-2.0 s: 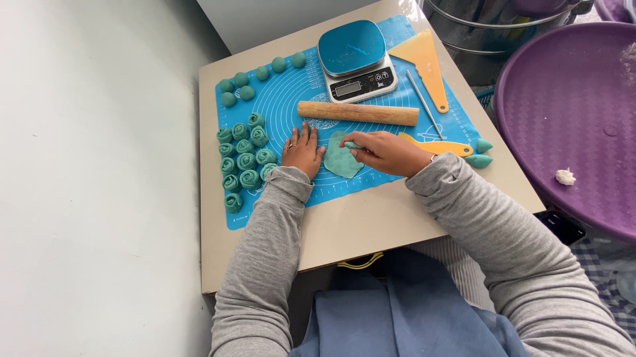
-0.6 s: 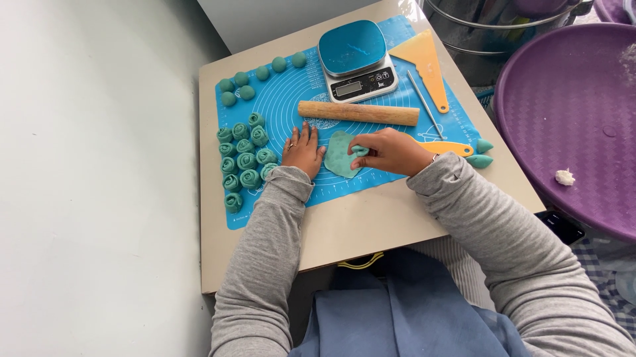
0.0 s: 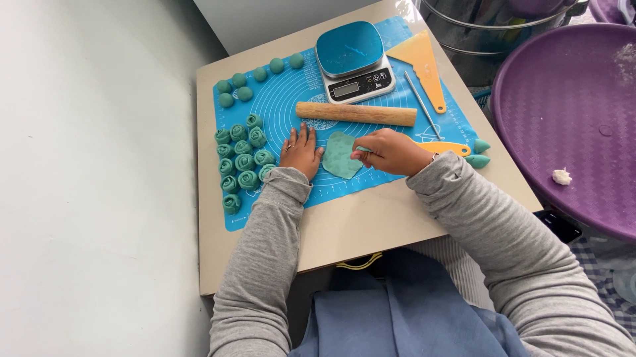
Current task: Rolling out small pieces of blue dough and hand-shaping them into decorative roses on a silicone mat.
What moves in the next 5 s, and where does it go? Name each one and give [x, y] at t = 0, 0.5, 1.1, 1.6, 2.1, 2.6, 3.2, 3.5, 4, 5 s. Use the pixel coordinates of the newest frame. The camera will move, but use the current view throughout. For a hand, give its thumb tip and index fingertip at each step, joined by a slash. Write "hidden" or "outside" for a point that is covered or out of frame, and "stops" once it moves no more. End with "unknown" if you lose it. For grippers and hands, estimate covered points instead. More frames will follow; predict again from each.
small lump of teal dough: [363, 149] [365, 153] [366, 157] [364, 146] [373, 148] [364, 149] [354, 151] [362, 141] stops
right hand: [353, 152]/[363, 161] [359, 156]/[352, 156] [353, 163]/[352, 160] [352, 147]/[350, 147] [352, 156]/[341, 142] [359, 155]/[349, 155] [358, 157]/[345, 149] [355, 144]/[355, 147] [360, 140]/[360, 147] [359, 136]/[354, 144]

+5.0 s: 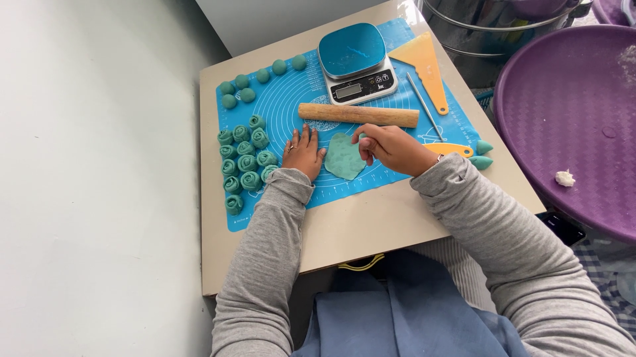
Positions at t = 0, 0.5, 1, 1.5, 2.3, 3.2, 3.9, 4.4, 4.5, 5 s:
small lump of teal dough: [362, 137] [361, 140] [360, 142] [364, 141] [371, 138] [382, 133] [359, 145] [346, 143] [338, 141] [335, 139]
left hand: [324, 148]/[314, 130] [324, 148]/[314, 130] [324, 148]/[314, 130] [323, 148]/[314, 130] [324, 148]/[314, 129] [324, 148]/[314, 130] [359, 149]/[356, 135] [347, 146]/[353, 126] [338, 141]/[348, 131] [342, 145]/[339, 124]
right hand: [360, 136]/[356, 144] [366, 139]/[356, 147] [358, 153]/[351, 137] [363, 141]/[363, 146] [358, 148]/[366, 137] [374, 128]/[364, 133] [362, 156]/[347, 117] [357, 157]/[354, 109] [364, 136]/[361, 102] [379, 137]/[379, 103]

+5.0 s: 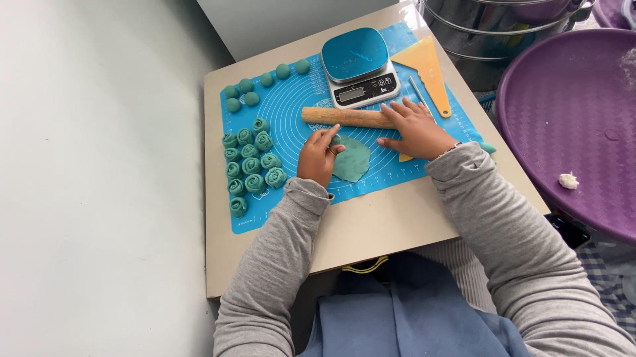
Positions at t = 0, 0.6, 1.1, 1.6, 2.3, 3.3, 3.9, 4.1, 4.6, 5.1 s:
left hand: [343, 147]/[340, 126] [341, 141]/[345, 146] [342, 142]/[340, 115] [347, 146]/[346, 148] [352, 151]/[343, 140] [334, 143]/[340, 122] [348, 146]/[344, 134] [343, 146]/[345, 145] [347, 144]/[336, 142] [336, 144]/[344, 142]

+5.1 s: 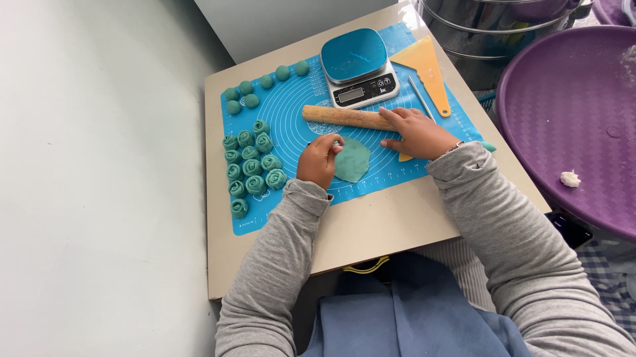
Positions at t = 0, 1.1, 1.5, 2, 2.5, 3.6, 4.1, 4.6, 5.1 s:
small lump of teal dough: [337, 144] [335, 143] [317, 134] [332, 142] [329, 144] [333, 146] [339, 146] [333, 149] [327, 147]
left hand: [336, 145]/[344, 143] [341, 149]/[340, 146] [320, 133]/[325, 134] [343, 145]/[336, 147] [331, 142]/[337, 144] [344, 149]/[344, 140] [349, 152]/[337, 143] [341, 147]/[336, 156] [331, 149]/[336, 151]

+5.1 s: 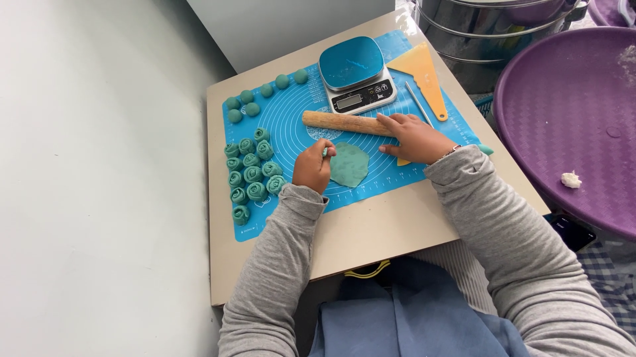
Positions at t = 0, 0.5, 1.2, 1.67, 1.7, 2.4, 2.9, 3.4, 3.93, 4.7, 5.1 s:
small lump of teal dough: [326, 152] [337, 152] [339, 151] [340, 154] [340, 155] [342, 155] [344, 155] [335, 151] [332, 146] [338, 153] [344, 153]
left hand: [330, 153]/[335, 155] [338, 157]/[339, 125] [342, 153]/[344, 153] [352, 162]/[344, 146] [355, 165]/[344, 149] [351, 160]/[349, 161] [350, 160]/[350, 140] [333, 157]/[341, 153] [334, 153]/[338, 135] [341, 154]/[341, 156] [350, 160]/[346, 150]

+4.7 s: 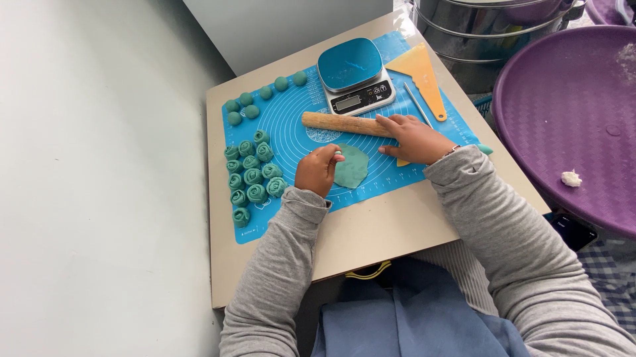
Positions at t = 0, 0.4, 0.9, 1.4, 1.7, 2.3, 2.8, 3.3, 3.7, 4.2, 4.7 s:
left hand: [340, 154]/[340, 156] [349, 160]/[345, 151] [351, 159]/[345, 152] [331, 154]/[339, 151] [342, 156]/[339, 141] [353, 164]/[341, 154] [348, 157]/[332, 173] [345, 156]/[339, 180] [349, 161]/[338, 178] [351, 161]/[346, 158] [350, 161]/[346, 156]

